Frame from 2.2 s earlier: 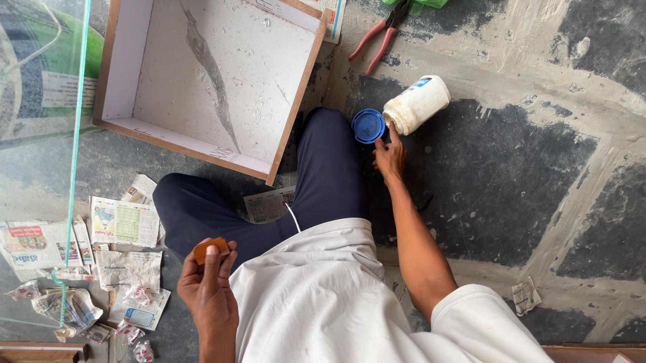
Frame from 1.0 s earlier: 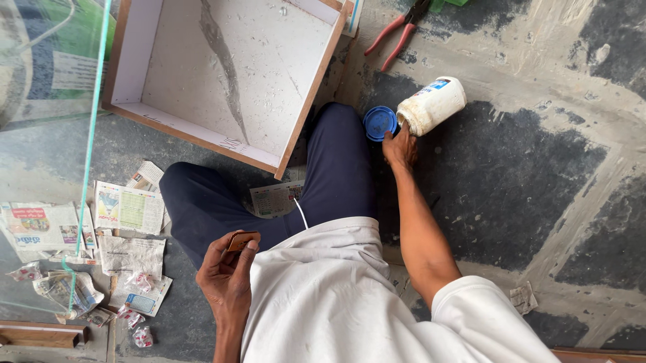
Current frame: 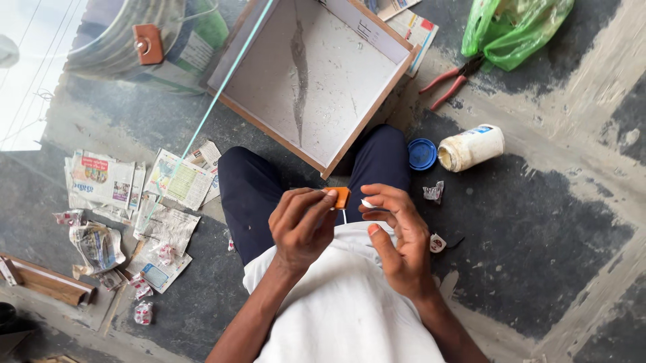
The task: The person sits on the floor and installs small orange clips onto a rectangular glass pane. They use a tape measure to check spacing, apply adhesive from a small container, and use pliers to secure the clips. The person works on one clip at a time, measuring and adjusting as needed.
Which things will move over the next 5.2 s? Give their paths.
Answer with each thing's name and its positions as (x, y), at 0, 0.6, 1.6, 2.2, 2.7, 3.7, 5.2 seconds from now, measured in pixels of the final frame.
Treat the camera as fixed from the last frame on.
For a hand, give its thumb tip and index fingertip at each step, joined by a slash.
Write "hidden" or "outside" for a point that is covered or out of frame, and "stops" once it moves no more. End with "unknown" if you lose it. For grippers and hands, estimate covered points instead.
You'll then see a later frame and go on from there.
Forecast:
small orange clip: (337, 197) (336, 203) (346, 240) (345, 239) (345, 238) (333, 224) (332, 231)
left hand: (335, 200)/(334, 192) (335, 206)/(333, 199) (343, 237)/(346, 239) (340, 236)/(347, 237) (341, 235)/(347, 233) (334, 229)/(331, 219) (326, 231)/(335, 231)
right hand: (377, 225)/(370, 199) (364, 225)/(355, 199) (370, 250)/(350, 226) (366, 248)/(347, 225) (374, 238)/(357, 221) (384, 262)/(370, 229) (365, 276)/(340, 226)

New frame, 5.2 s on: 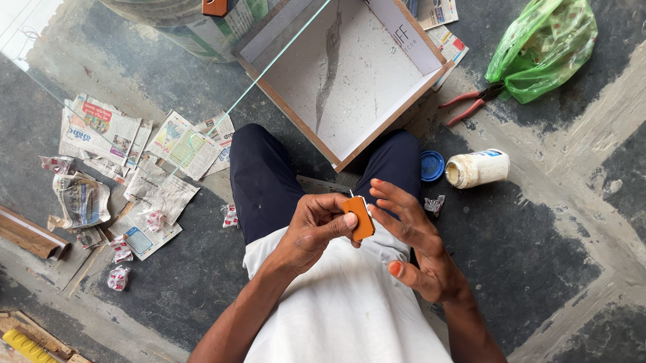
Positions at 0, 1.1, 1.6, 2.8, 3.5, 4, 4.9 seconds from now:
small orange clip: (358, 219) (343, 200) (358, 215) (367, 215) (368, 218) (367, 223) (373, 229)
left hand: (353, 218)/(360, 220) (343, 213)/(343, 202) (365, 226)/(358, 212) (369, 228)/(366, 213) (372, 231)/(369, 217) (370, 234)/(368, 222) (374, 238)/(372, 226)
right hand: (390, 267)/(370, 214) (422, 283)/(421, 202) (412, 292)/(414, 195) (407, 284)/(386, 223) (385, 265)/(385, 211) (394, 258)/(383, 226) (404, 233)/(393, 207)

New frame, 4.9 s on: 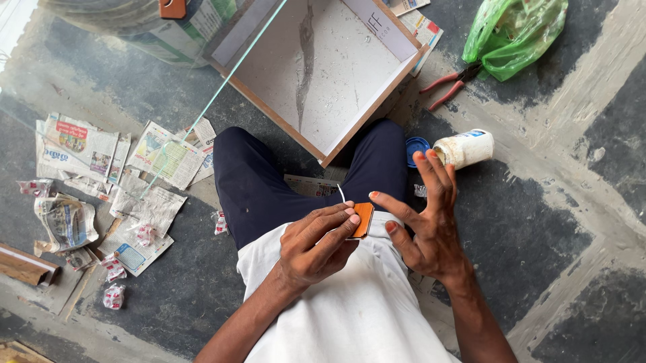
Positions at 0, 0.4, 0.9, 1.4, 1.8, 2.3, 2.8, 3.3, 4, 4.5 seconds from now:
small orange clip: (360, 220) (343, 212) (335, 206) (330, 198) (354, 204) (357, 215) (361, 214) (361, 206) (359, 211) (358, 212)
left hand: (362, 229)/(358, 217) (342, 218)/(336, 208) (336, 208)/(332, 200) (334, 200)/(329, 193) (351, 211)/(352, 203) (351, 217)/(359, 211) (353, 214)/(359, 213) (358, 214)/(352, 206) (358, 220)/(348, 222) (355, 219)/(347, 221)
right hand: (392, 221)/(378, 196) (411, 194)/(418, 170) (419, 176)/(440, 158) (427, 179)/(423, 168) (458, 223)/(436, 180) (380, 260)/(374, 199) (401, 259)/(379, 205) (416, 260)/(401, 193) (379, 264)/(376, 197) (394, 248)/(375, 202)

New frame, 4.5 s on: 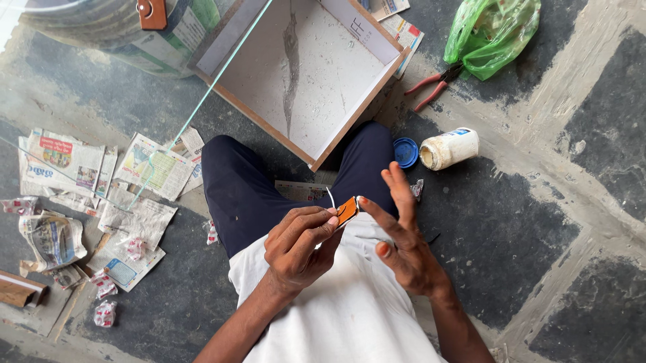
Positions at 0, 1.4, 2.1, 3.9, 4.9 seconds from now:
small orange clip: (346, 212) (346, 202) (345, 201) hidden (308, 170)
left hand: (343, 220)/(336, 221) (342, 208)/(335, 209) (341, 208)/(334, 209) (350, 151)/(347, 140) (299, 181)/(291, 174)
right hand: (382, 246)/(362, 201) (380, 224)/(367, 184) (398, 230)/(364, 201) (588, 318)/(570, 290) (345, 169)/(332, 168)

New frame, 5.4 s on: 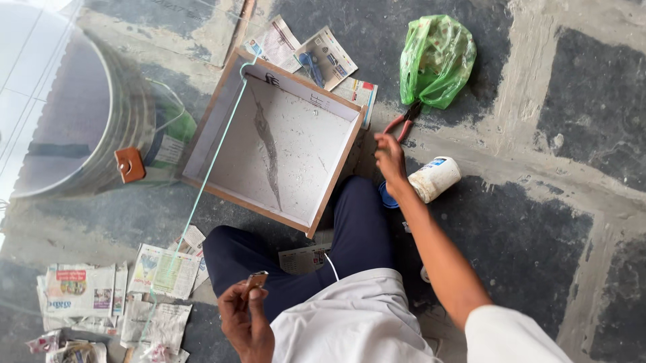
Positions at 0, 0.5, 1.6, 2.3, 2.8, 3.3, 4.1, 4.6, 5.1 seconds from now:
small orange clip: (256, 281) (271, 273) (272, 274) (277, 235) (287, 237) (293, 233) (299, 229) stops
red-handled pliers: (403, 122) (403, 122) (411, 136) (350, 270) (344, 273) (347, 268) (347, 265) stops
left hand: (256, 290)/(247, 286) (270, 276)/(264, 275) (271, 270)/(265, 265) (278, 239)/(280, 230) (290, 242)/(292, 239) (295, 238)/(297, 233) (298, 231)/(302, 229) stops
right hand: (375, 151)/(373, 130) (373, 139)/(359, 106) (404, 119)/(404, 120) (363, 293)/(354, 259) (354, 294)/(348, 255) (355, 291)/(350, 254) (354, 294)/(352, 264) (355, 290)/(354, 262) (355, 289)/(355, 255)

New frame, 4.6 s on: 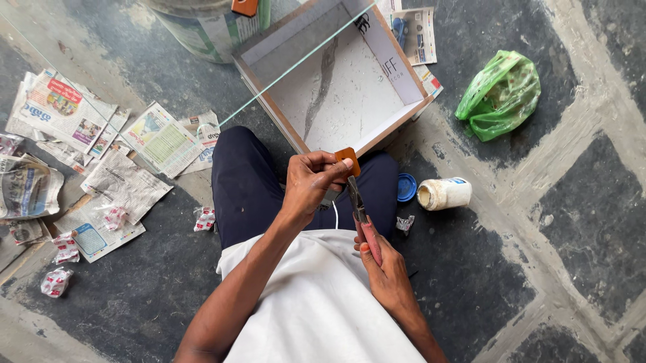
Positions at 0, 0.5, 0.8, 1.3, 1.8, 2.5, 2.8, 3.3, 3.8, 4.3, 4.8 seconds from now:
small orange clip: (346, 162) (348, 160) (347, 161) (345, 163) (340, 151) (346, 155) (347, 158) (345, 161) (338, 158) (334, 158) (334, 162)
left hand: (348, 163)/(345, 163) (348, 162)/(346, 162) (348, 163)/(345, 165) (347, 164)/(345, 166) (342, 156)/(341, 146) (337, 164)/(346, 154) (339, 166)/(349, 157) (338, 169)/(347, 160) (335, 163)/(339, 157) (332, 164)/(329, 159) (334, 167)/(331, 161)
right hand: (361, 242)/(364, 221) (361, 242)/(369, 216) (360, 241)/(367, 217) (355, 241)/(363, 227) (363, 240)/(358, 234) (361, 237)/(362, 219) (358, 240)/(362, 220) (353, 244)/(357, 231) (354, 242)/(354, 227) (356, 245)/(358, 225) (359, 246)/(363, 225)

